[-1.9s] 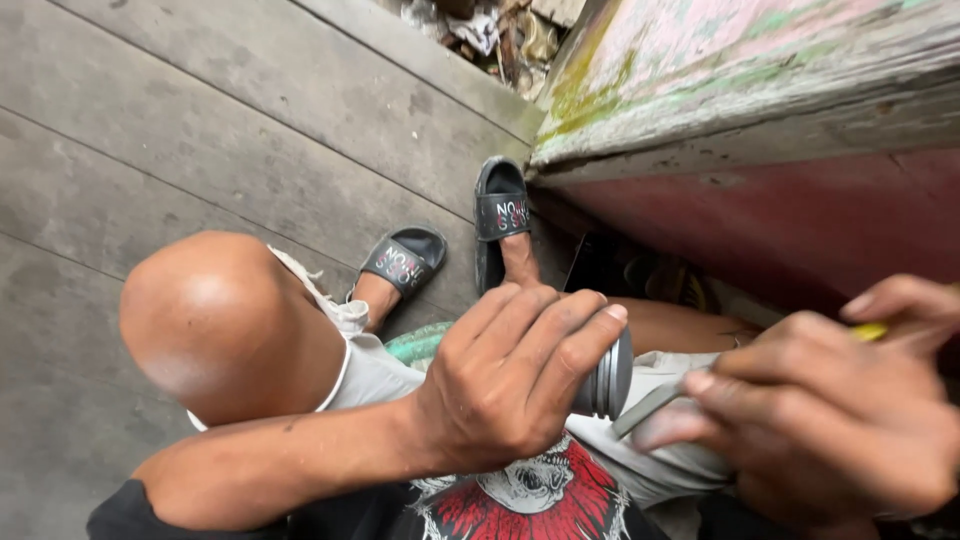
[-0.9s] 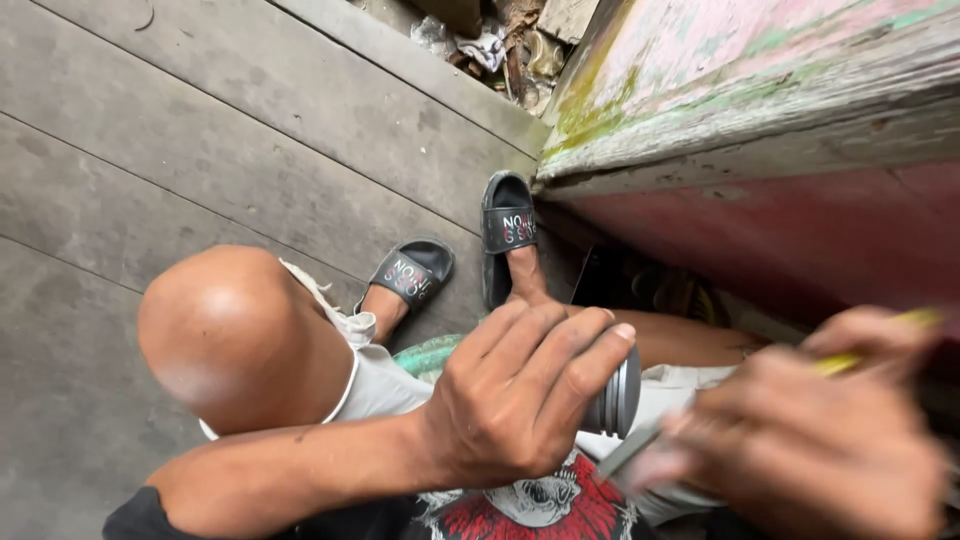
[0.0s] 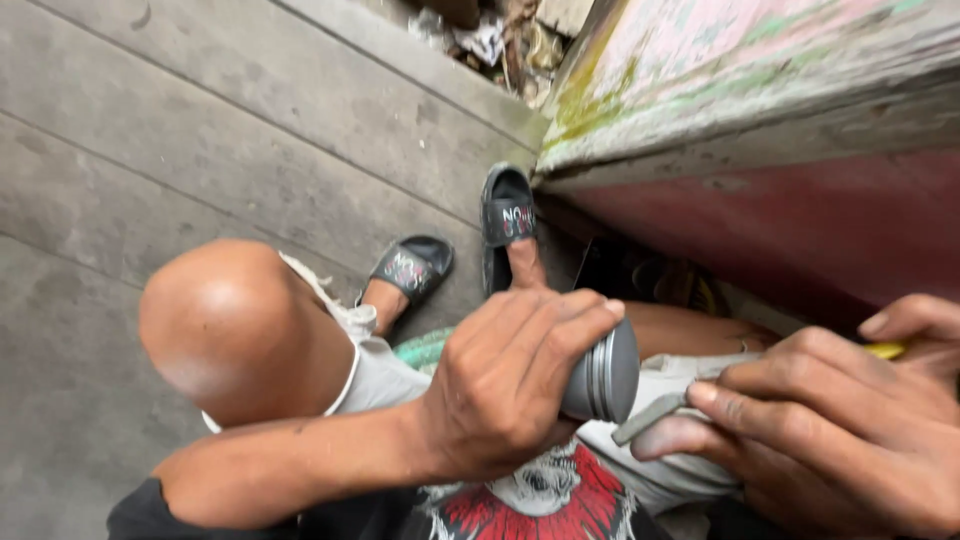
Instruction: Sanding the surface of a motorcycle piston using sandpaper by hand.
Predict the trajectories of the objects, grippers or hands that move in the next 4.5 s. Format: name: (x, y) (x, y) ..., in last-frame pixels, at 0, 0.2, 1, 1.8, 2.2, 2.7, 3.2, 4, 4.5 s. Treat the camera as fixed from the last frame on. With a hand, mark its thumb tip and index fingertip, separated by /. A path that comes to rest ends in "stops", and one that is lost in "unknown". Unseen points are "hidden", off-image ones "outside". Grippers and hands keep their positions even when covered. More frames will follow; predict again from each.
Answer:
gray metal motorcycle piston: (591, 376) (590, 375) (595, 373) (604, 366) (607, 365) (610, 362) (587, 347) (567, 326) (567, 336)
yellow-handled tool wrapped in sandpaper: (660, 409) (640, 421) (632, 432) (622, 410) (627, 402) (629, 399) (718, 285) (699, 315) (673, 324)
left hand: (615, 379)/(613, 300) (607, 389)/(610, 299) (615, 399)/(615, 300) (600, 330)/(617, 284) (603, 336)/(619, 286) (600, 329)/(617, 285) (593, 384)/(611, 278) (559, 355)/(593, 277) (596, 420)/(596, 289)
right hand: (651, 445)/(688, 389) (628, 442)/(668, 411) (604, 461)/(651, 419) (617, 409)/(660, 383) (605, 433)/(652, 400) (604, 419)/(650, 393) (709, 304)/(773, 280) (690, 342)/(702, 277) (668, 349)/(678, 310)

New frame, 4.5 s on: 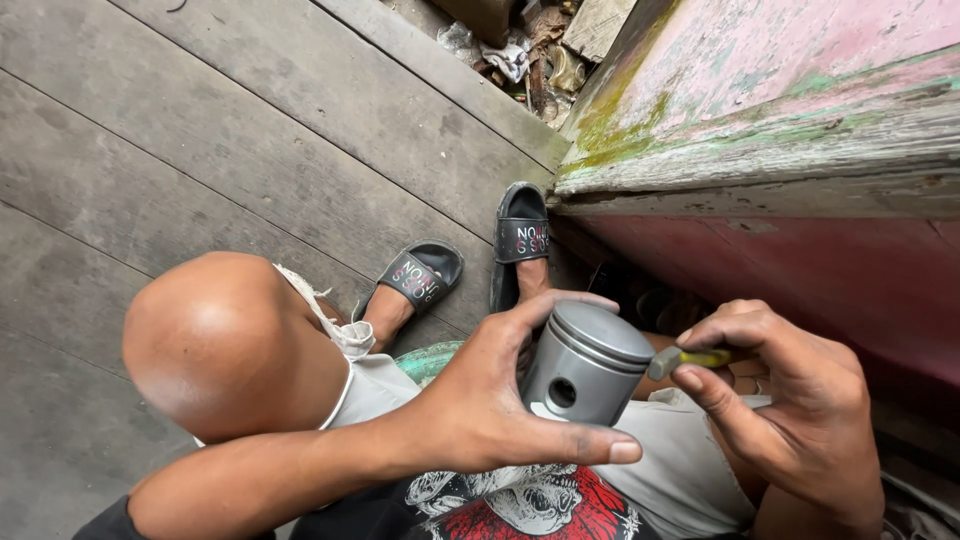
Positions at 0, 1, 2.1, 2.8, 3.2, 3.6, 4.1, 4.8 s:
gray metal motorcycle piston: (586, 368) (604, 339) (577, 357) (567, 354) (567, 353) (561, 348) (573, 371) (575, 367)
yellow-handled tool wrapped in sandpaper: (687, 359) (661, 374) (644, 431) (652, 358) (632, 381) (623, 384) (626, 393) (652, 359)
left hand: (615, 458)/(617, 321) (612, 391)/(605, 250) (564, 329)/(588, 281) (555, 307)/(591, 292) (554, 302)/(593, 299) (537, 287)/(589, 293) (588, 339)/(585, 306) (556, 308)/(585, 308)
right hand: (679, 383)/(692, 345) (664, 390)/(689, 377) (644, 448)/(665, 419) (659, 377)/(665, 348) (648, 397)/(654, 368) (638, 397)/(648, 380) (642, 396)/(659, 389) (660, 366)/(685, 357)

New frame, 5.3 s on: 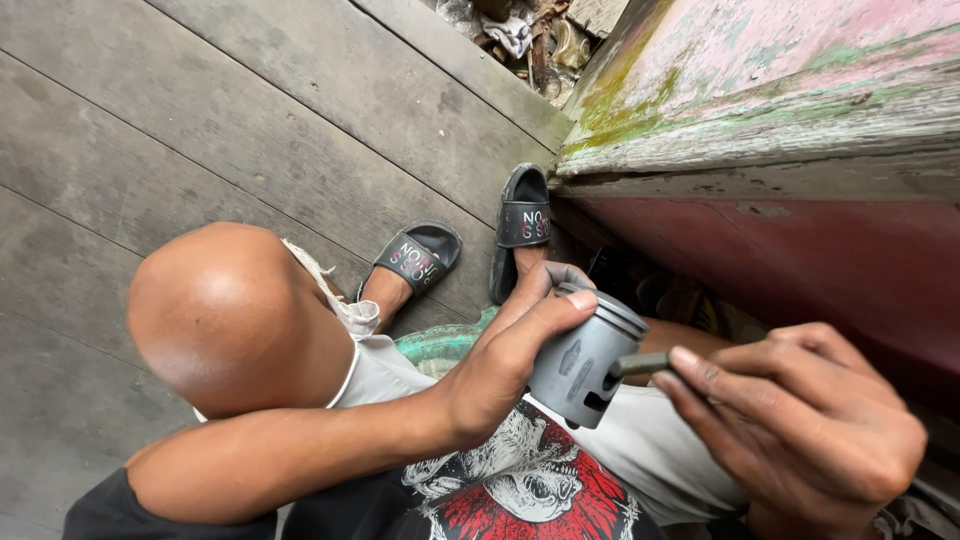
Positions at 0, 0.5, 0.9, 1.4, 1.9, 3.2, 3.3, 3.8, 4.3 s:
gray metal motorcycle piston: (586, 359) (589, 358) (590, 360) (591, 355) (584, 347) (581, 340) (583, 339) (582, 335) (583, 344)
yellow-handled tool wrapped in sandpaper: (653, 363) (665, 351) (659, 353) (654, 352) (649, 351) (644, 370) (641, 383) (639, 369) (635, 373)
left hand: (569, 296)/(596, 303) (576, 300)/(599, 303) (583, 307)/(597, 300) (590, 309)/(590, 287) (587, 310)/(581, 276) (591, 309)/(582, 265) (597, 314)/(582, 264) (590, 308)/(581, 265) (585, 304)/(588, 279)
right hand: (660, 374)/(688, 359) (672, 356)/(704, 355) (668, 356)/(695, 350) (666, 360)/(691, 347) (661, 362)/(682, 359) (647, 394)/(658, 358) (640, 402)/(650, 367) (647, 384)/(660, 359) (642, 390)/(658, 363)

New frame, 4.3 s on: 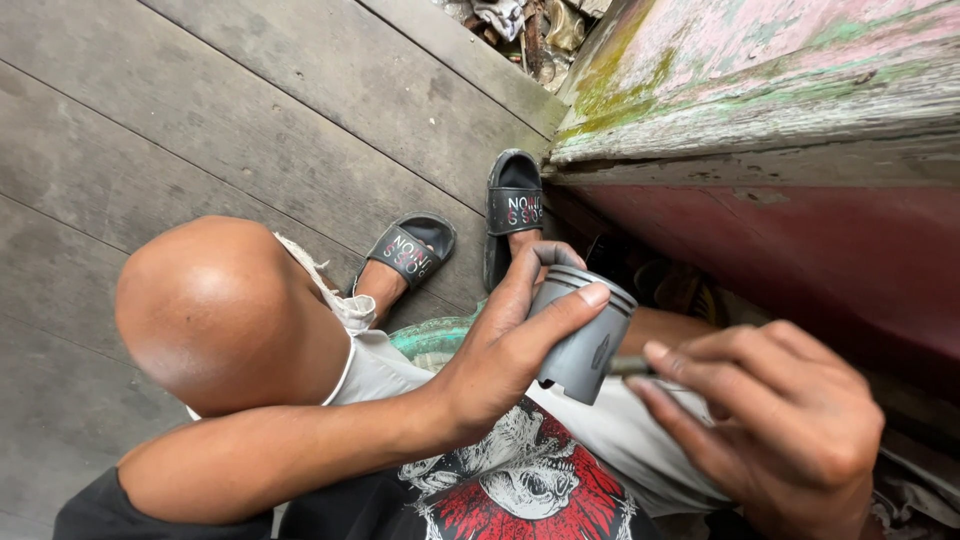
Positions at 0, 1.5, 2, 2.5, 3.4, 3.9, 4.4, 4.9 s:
gray metal motorcycle piston: (581, 337) (607, 321) (713, 133) (601, 250) (593, 252) (596, 258) (592, 244) (601, 247)
yellow-handled tool wrapped in sandpaper: (634, 366) (652, 337) (761, 210) (650, 268) (651, 252) (633, 285) (648, 279) (660, 265)
left hand: (582, 297)/(586, 271) (608, 270)/(616, 264) (755, 47)/(726, 54) (601, 194)/(606, 194) (603, 202)/(600, 194) (606, 205)/(601, 200) (598, 193)/(596, 180) (606, 201)/(602, 180)
right hand: (642, 384)/(658, 357) (677, 358)/(688, 329) (738, 229)/(795, 187) (649, 302)/(669, 261) (673, 278)/(672, 240) (647, 316)/(656, 276) (653, 309)/(665, 276) (677, 301)/(676, 247)

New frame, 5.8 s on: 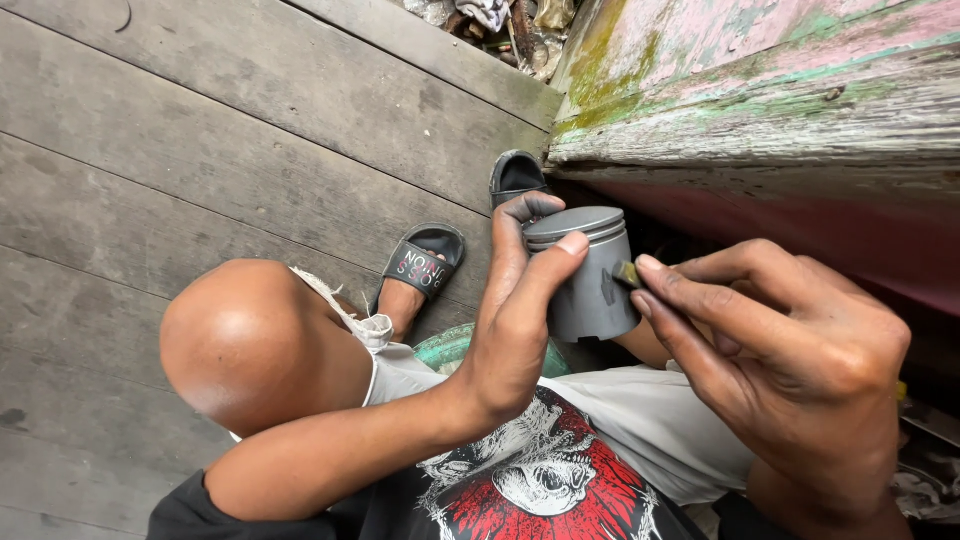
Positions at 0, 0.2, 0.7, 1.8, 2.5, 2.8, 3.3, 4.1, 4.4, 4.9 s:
gray metal motorcycle piston: (583, 276) (579, 273) (580, 274) (597, 299) stops
yellow-handled tool wrapped in sandpaper: (631, 276) (634, 303) (630, 302) (625, 312) (622, 331) (634, 309) (639, 307) (624, 333) (631, 314) (645, 295)
left hand: (563, 246)/(563, 207) (553, 247)/(557, 205) (561, 250)/(559, 202) (609, 257)/(609, 243) (609, 255)/(607, 236) stops
right hand: (650, 304)/(648, 272) (662, 343)/(644, 293) (642, 344)/(641, 295) (648, 343)/(646, 307) (663, 348)/(643, 312) (653, 340)/(652, 302) (671, 340)/(654, 303) (662, 361)/(639, 325) (656, 344)/(644, 308) (684, 330)/(659, 288)

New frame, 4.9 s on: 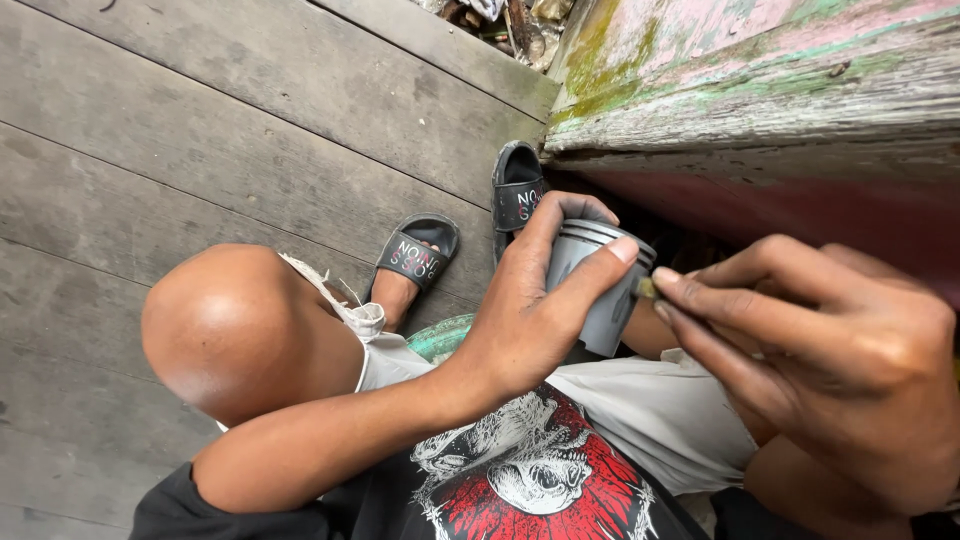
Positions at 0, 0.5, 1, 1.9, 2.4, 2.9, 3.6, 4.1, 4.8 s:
gray metal motorcycle piston: (602, 289) (600, 290) (595, 283) (599, 280) (601, 281) (608, 282) (626, 305) (611, 310) (583, 295)
yellow-handled tool wrapped in sandpaper: (650, 289) (644, 291) (645, 287) (649, 303) (670, 297) (692, 273) (702, 280) (728, 303) (682, 276)
left hand: (616, 252)/(611, 227) (616, 251)/(612, 232) (608, 243)/(605, 221) (621, 247)/(616, 206) (621, 249)/(620, 209) (666, 320)/(621, 218) (648, 342)/(631, 204) (648, 365)/(626, 207) (635, 355)/(606, 221)
right hand: (689, 325)/(665, 282) (680, 324)/(661, 285) (685, 325)/(661, 282) (675, 344)/(665, 293) (687, 334)/(686, 281) (709, 304)/(717, 252) (715, 317)/(728, 262) (718, 328)/(727, 264) (698, 282)/(649, 256)

